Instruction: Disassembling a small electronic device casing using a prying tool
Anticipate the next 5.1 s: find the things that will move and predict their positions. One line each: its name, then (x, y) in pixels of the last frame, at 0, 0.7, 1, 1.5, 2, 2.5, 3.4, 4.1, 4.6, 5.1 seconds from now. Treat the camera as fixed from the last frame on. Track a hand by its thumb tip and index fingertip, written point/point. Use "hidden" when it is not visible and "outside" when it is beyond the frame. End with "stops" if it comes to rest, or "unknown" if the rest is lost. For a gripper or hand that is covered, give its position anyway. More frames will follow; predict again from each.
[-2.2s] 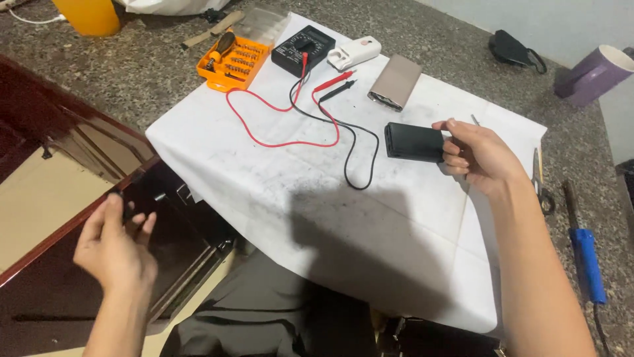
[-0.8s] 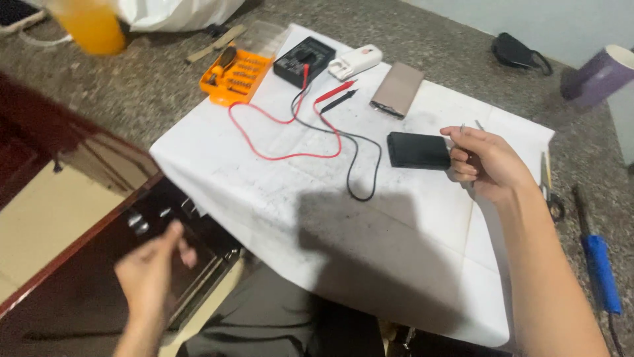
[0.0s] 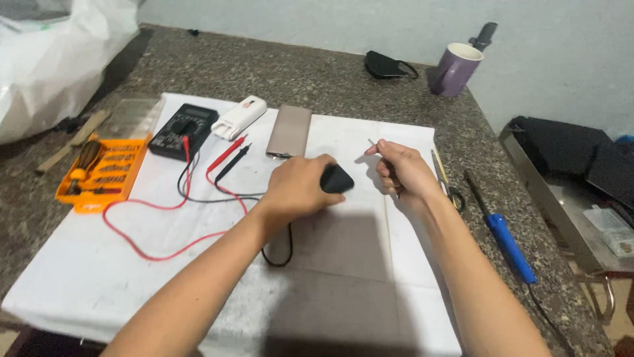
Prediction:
black power bank: (335, 179) (299, 139) (301, 136) (308, 148) (313, 155) (324, 169) (305, 144) (304, 138) stops
metal tweezers: (381, 154) (362, 156) (354, 162) (358, 157) (355, 150) (356, 155) (351, 152) (349, 165) stops
left hand: (342, 199)/(334, 167) (280, 115)/(320, 129) (276, 113)/(312, 112) (293, 125)/(316, 129) (300, 123)/(324, 144) (320, 148)/(337, 134) (311, 127)/(306, 138) (314, 130)/(312, 135) (310, 129)/(309, 132) (310, 128)/(311, 128)
right hand: (378, 140)/(367, 151) (357, 157)/(360, 136) (348, 163)/(351, 145) (359, 144)/(345, 155) (349, 153)/(347, 148) (346, 152)/(344, 144) (343, 153)/(340, 146) (342, 168)/(334, 157) stops

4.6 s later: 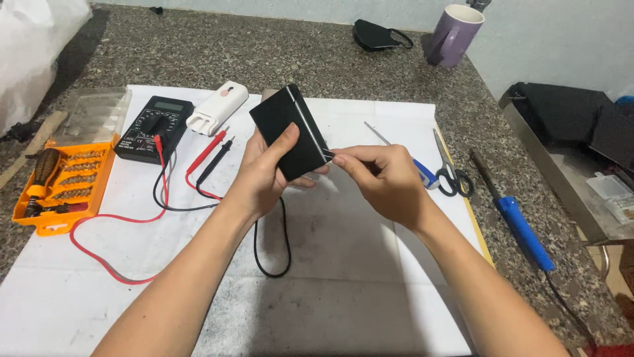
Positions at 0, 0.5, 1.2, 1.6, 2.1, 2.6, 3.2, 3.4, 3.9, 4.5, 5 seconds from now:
black power bank: (290, 132) (291, 131) (290, 131) (287, 128) (289, 129) (288, 127) (278, 124) (280, 125) (287, 129) (290, 131) (295, 135)
metal tweezers: (343, 159) (345, 159) (352, 151) (354, 153) (347, 157) (350, 152) (353, 152) (351, 152) (349, 151) (353, 152) (378, 155)
left hand: (298, 123)/(297, 126) (298, 122)/(299, 121) (299, 124)/(302, 123) (295, 120)/(295, 122) (300, 123)/(296, 118) (301, 123)/(295, 117) (287, 114)/(289, 116) (288, 113)/(290, 120) (299, 122)/(296, 123) (305, 123)/(298, 119) (310, 128)/(300, 123)
right hand: (338, 157)/(327, 156) (340, 163)/(329, 155) (344, 146)/(331, 152) (344, 151)/(336, 147) (343, 153)/(333, 148) (345, 145)/(338, 142) (343, 150)/(337, 141) (339, 149)/(336, 141) (342, 145)/(335, 142) (345, 146)/(340, 140) (342, 151)/(343, 142)

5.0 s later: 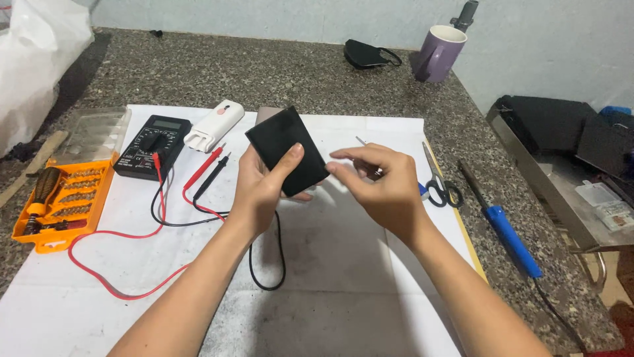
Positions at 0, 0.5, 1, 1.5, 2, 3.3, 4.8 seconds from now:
metal tweezers: (367, 169) (338, 178) (332, 176) (334, 168) (335, 171) (348, 155) (335, 174)
left hand: (301, 143)/(292, 139) (309, 149)/(295, 143) (312, 149)/(295, 155) (316, 150)/(299, 159) (305, 144)/(292, 148) (289, 135)/(283, 146) (304, 142)/(292, 147)
right hand: (333, 165)/(333, 157) (333, 172)/(330, 171) (333, 174)/(330, 175) (333, 170)/(327, 175) (320, 177)/(320, 163) (347, 157)/(335, 147) (334, 178)/(339, 179)

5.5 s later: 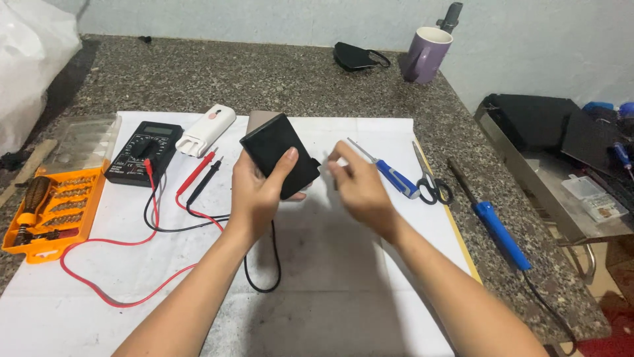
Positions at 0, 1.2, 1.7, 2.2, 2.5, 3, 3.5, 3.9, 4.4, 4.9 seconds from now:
black power bank: (280, 156) (279, 156) (286, 158) (295, 167) (332, 204) (298, 185) (297, 184) (289, 196) (299, 204) (298, 199)
metal tweezers: (335, 167) (322, 170) (327, 165) (328, 160) (362, 146) (346, 173) (353, 168) (351, 170) (380, 153) (354, 178)
piece of black tape: (316, 163) (315, 164) (319, 157) (320, 155) (324, 169) (331, 199) (334, 193) (331, 196) (353, 176) (324, 228)
left hand: (297, 146)/(284, 148) (298, 148)/(283, 151) (304, 159)/(291, 148) (313, 180)/(304, 160) (346, 216)/(348, 197) (298, 190)/(316, 158) (297, 194)/(311, 166) (291, 207)/(299, 189) (314, 201)/(291, 168) (321, 214)/(324, 225)
right hand: (332, 163)/(329, 164) (325, 170)/(328, 185) (329, 163)/(325, 173) (330, 160)/(322, 168) (366, 146)/(360, 151) (332, 177)/(333, 194) (341, 190)/(336, 191) (340, 190)/(335, 192) (360, 173)/(362, 167) (323, 220)/(366, 186)

